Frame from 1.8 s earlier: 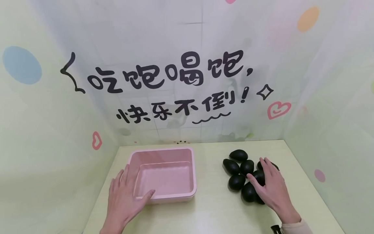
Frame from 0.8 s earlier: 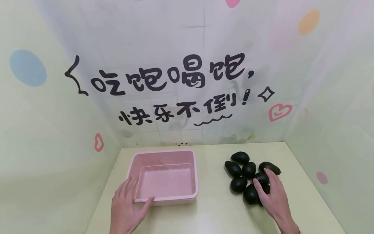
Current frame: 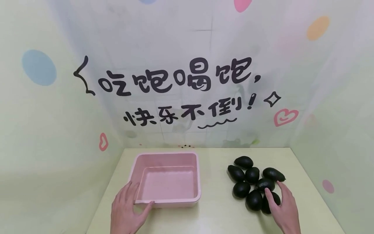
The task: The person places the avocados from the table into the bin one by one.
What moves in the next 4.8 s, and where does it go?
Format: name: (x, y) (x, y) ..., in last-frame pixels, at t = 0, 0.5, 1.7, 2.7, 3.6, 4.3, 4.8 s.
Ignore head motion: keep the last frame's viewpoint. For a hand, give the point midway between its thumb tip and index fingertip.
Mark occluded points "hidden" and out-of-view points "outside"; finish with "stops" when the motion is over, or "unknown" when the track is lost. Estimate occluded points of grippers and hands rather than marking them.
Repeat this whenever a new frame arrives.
dark green avocado: (271, 202) (271, 202) (269, 201) (270, 204) (269, 197) (256, 191) (253, 189)
left hand: (141, 193) (141, 193) (138, 203) stops
right hand: (266, 184) (268, 190) (267, 200) (266, 203) (265, 193) (252, 186) (248, 184)

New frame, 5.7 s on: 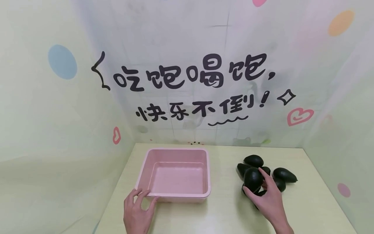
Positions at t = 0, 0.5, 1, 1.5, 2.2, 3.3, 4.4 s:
dark green avocado: (253, 179) (247, 180) (239, 178) (232, 178) (222, 175) (206, 176) (200, 175)
right hand: (246, 176) (240, 177) (232, 177) (225, 176) (215, 173) (198, 175) (193, 174)

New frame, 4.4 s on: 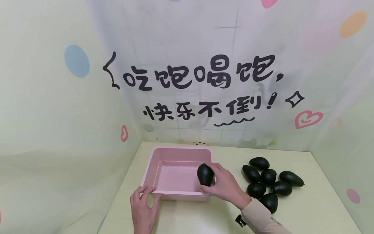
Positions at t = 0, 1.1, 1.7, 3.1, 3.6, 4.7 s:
dark green avocado: (205, 175) (202, 175) (177, 169) stops
right hand: (198, 174) (194, 176) (192, 175) (205, 170) (211, 171) (219, 177)

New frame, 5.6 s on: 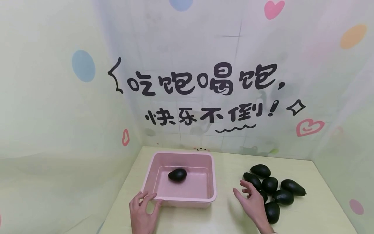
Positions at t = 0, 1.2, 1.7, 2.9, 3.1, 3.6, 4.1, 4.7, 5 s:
right hand: (232, 184) (252, 192) (262, 196) (260, 205) (261, 206) (262, 208) (262, 208) (261, 207) (259, 205)

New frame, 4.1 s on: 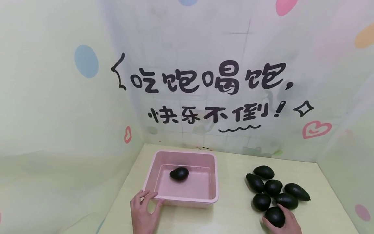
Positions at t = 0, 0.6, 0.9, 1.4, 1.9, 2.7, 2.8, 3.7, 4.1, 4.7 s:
dark green avocado: (275, 217) (274, 216) (272, 213) (270, 209) (270, 207) (267, 196) (266, 196) (256, 192) (252, 191) (246, 187)
right hand: (265, 210) (263, 209) (262, 207) (260, 203) (260, 202) (256, 191) (255, 191) (244, 187) (240, 187) (235, 184)

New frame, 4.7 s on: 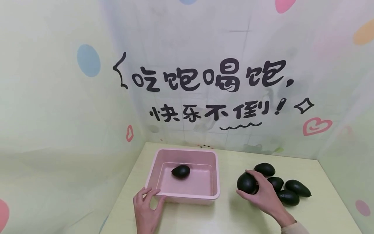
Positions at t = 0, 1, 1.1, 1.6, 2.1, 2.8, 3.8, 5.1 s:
dark green avocado: (247, 183) (238, 180) (237, 180) (230, 179) (227, 179) (221, 178) (205, 173) (183, 186)
right hand: (236, 180) (225, 178) (225, 177) (219, 177) (214, 177) (207, 176) (192, 172) (182, 166)

